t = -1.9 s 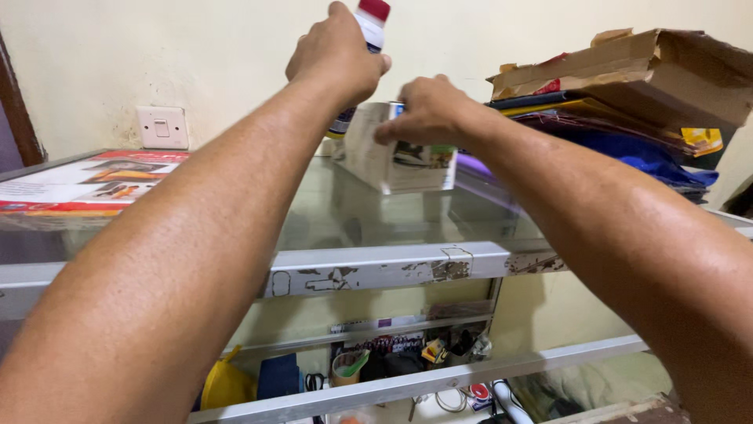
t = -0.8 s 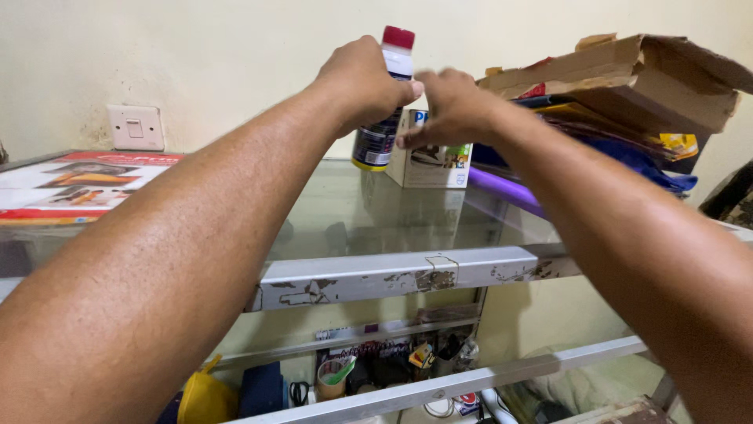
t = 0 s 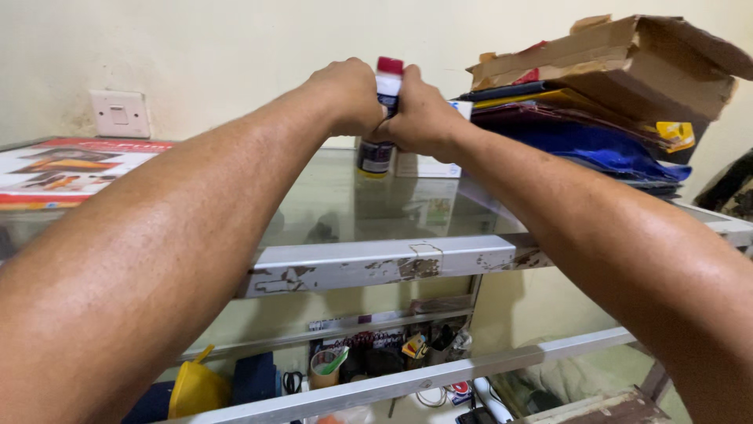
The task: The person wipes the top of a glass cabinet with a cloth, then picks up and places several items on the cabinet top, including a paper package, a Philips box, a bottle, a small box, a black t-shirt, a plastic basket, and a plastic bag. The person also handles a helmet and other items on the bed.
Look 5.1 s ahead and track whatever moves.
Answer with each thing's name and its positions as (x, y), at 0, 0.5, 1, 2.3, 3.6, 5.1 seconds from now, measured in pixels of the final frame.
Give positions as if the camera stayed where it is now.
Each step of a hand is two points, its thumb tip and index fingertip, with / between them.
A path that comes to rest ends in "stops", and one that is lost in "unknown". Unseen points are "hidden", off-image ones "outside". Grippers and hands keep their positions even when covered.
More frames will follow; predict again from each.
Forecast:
white and navy bottle with red cap: (381, 118) (307, 75) (37, 55) hidden hidden hidden
left hand: (378, 122)/(359, 108) (338, 51)/(329, 50) (86, 38)/outside outside unknown
right hand: (368, 134)/(397, 89) (281, 78)/(320, 51) (78, 109)/(156, 59) outside unknown

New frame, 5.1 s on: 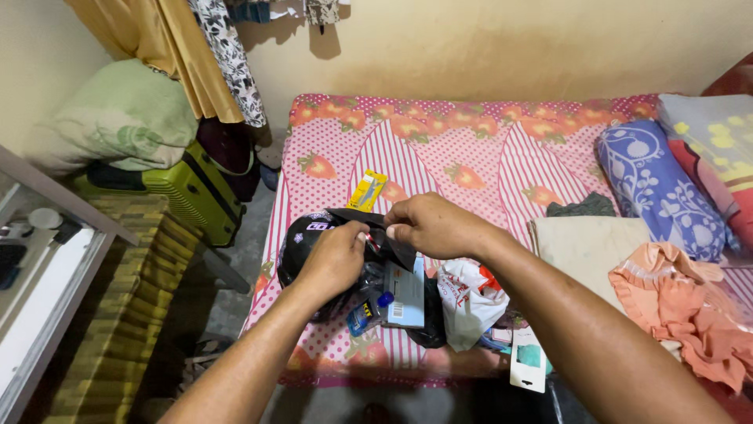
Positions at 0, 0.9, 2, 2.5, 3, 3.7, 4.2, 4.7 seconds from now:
light blue box: (405, 292) (405, 292) (401, 283) (406, 283) (415, 293) (389, 221) (205, 188) outside
small blue KIT bottle: (368, 313) (361, 301) (358, 298) (356, 298) (356, 299) (378, 324) hidden hidden
left hand: (362, 233)/(366, 228) (376, 293)/(376, 283) (378, 312)/(385, 289) (374, 309)/(378, 287) (371, 316)/(382, 295) (372, 224)/(349, 214) (191, 192)/(165, 200) outside
right hand: (393, 235)/(389, 227) (400, 304)/(403, 310) (400, 307)/(399, 307) (403, 307)/(403, 305) (414, 323)/(420, 318) (406, 262)/(410, 250) (236, 270)/(256, 192) outside

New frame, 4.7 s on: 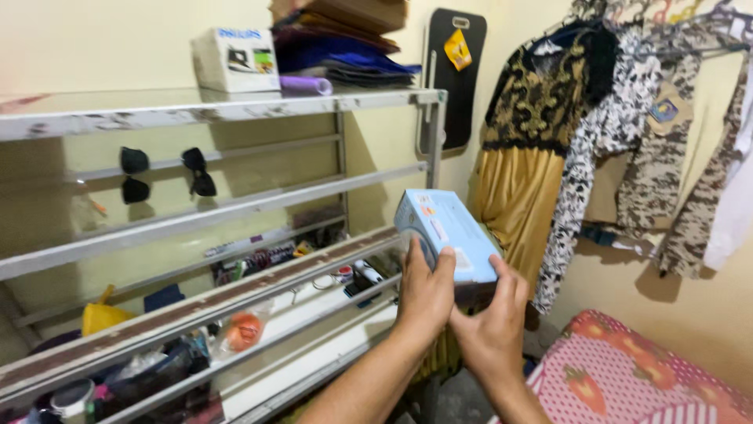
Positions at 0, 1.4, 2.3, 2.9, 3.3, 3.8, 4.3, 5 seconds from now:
light blue box: (449, 241) outside (211, 30) (214, 32) (219, 25) (163, 0) (163, 0) hidden
left hand: (446, 248)/(413, 233) outside outside/(222, 9) outside/(215, 15) outside/(218, 12) (232, 14)/(231, 28) (273, 107)/(280, 109) (496, 344)/(506, 321)
right hand: (445, 293)/(497, 255) outside (230, 16)/outside (245, 35)/(240, 33) (236, 19)/(242, 24) (243, 37)/(247, 42) (276, 110)/(273, 106) (508, 339)/(511, 337)

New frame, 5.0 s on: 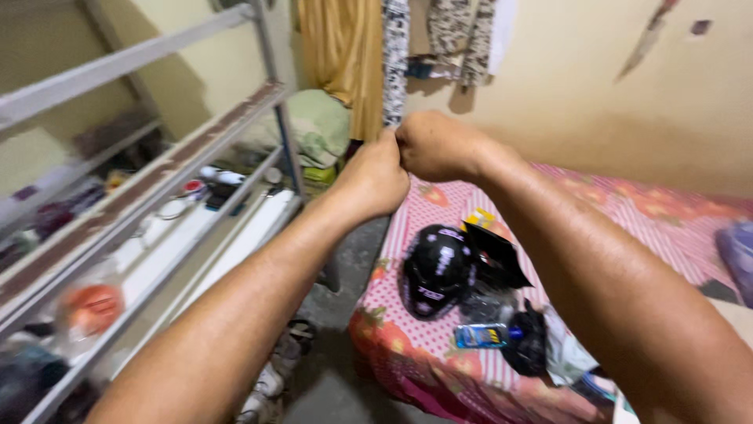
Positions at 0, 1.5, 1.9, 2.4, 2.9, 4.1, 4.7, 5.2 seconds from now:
black Alexa Streetwear bag: (497, 257) (504, 242) (531, 250) (543, 246) (548, 234) (460, 301) (419, 294) (350, 263)
left hand: (394, 162)/(393, 141) (488, 278)/(481, 260) (512, 269)/(503, 256) (491, 258)/(492, 232) (487, 233)/(491, 211) (425, 277)/(439, 251) (377, 274)/(386, 244) (330, 233)/(323, 209)
right hand: (401, 154)/(401, 154) (519, 262)/(518, 247) (546, 238)/(549, 228) (575, 244)/(564, 228) (568, 241)/(560, 226) (438, 307)/(432, 301) (417, 295)/(401, 280) (382, 342)/(393, 288)

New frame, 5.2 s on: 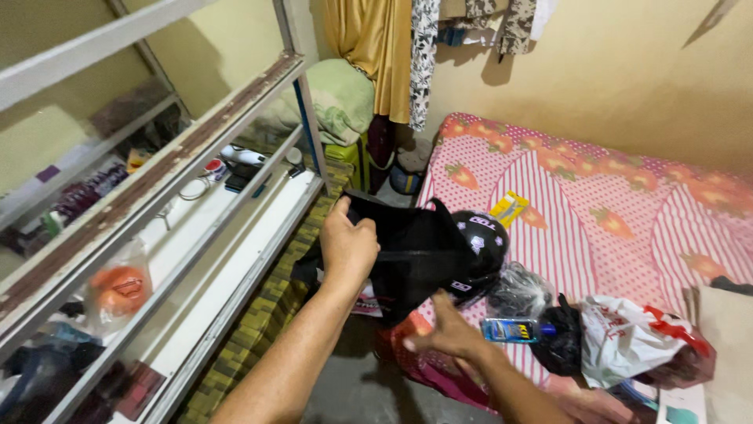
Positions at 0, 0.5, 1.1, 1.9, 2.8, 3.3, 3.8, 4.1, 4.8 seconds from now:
black Alexa Streetwear bag: (394, 259) (363, 196) (370, 236) (390, 267) outside hidden hidden hidden hidden
left hand: (367, 221)/(358, 193) (299, 187)/(231, 147) (316, 181)/(323, 177) (377, 118)/(366, 138) outside outside unknown
right hand: (414, 338)/(427, 280) (410, 209)/(402, 201) (440, 209)/(471, 169) (423, 301)/(383, 240) outside/(370, 17) outside unknown

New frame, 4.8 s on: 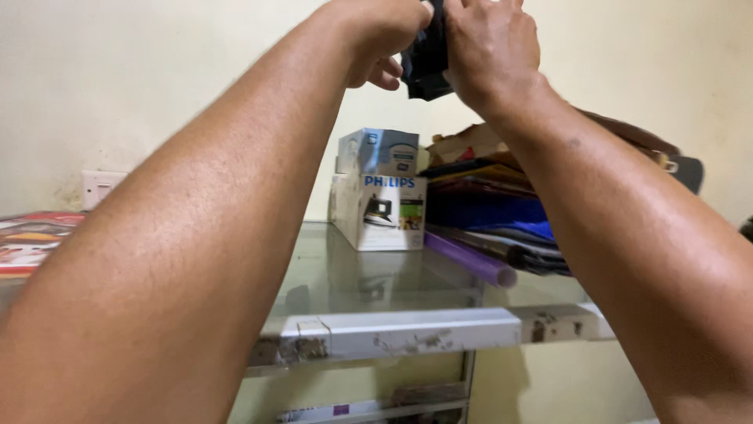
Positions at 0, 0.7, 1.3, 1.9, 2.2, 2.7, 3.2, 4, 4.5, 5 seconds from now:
black Alexa Streetwear bag: (428, 53) (428, 115) (390, 147) (396, 141) (396, 141) (396, 141) hidden hidden hidden hidden
left hand: (429, 14)/(418, 34) (425, 96)/(405, 92) (400, 113)/(380, 126) (373, 162)/(371, 168) (387, 183)/(383, 188) (442, 292)/(432, 253) outside/(537, 420) unknown
right hand: (457, 60)/(454, 8) (408, 114)/(413, 102) (417, 133)/(423, 129) (403, 145)/(406, 144) (406, 181)/(402, 173) (416, 290)/(421, 231) outside unknown

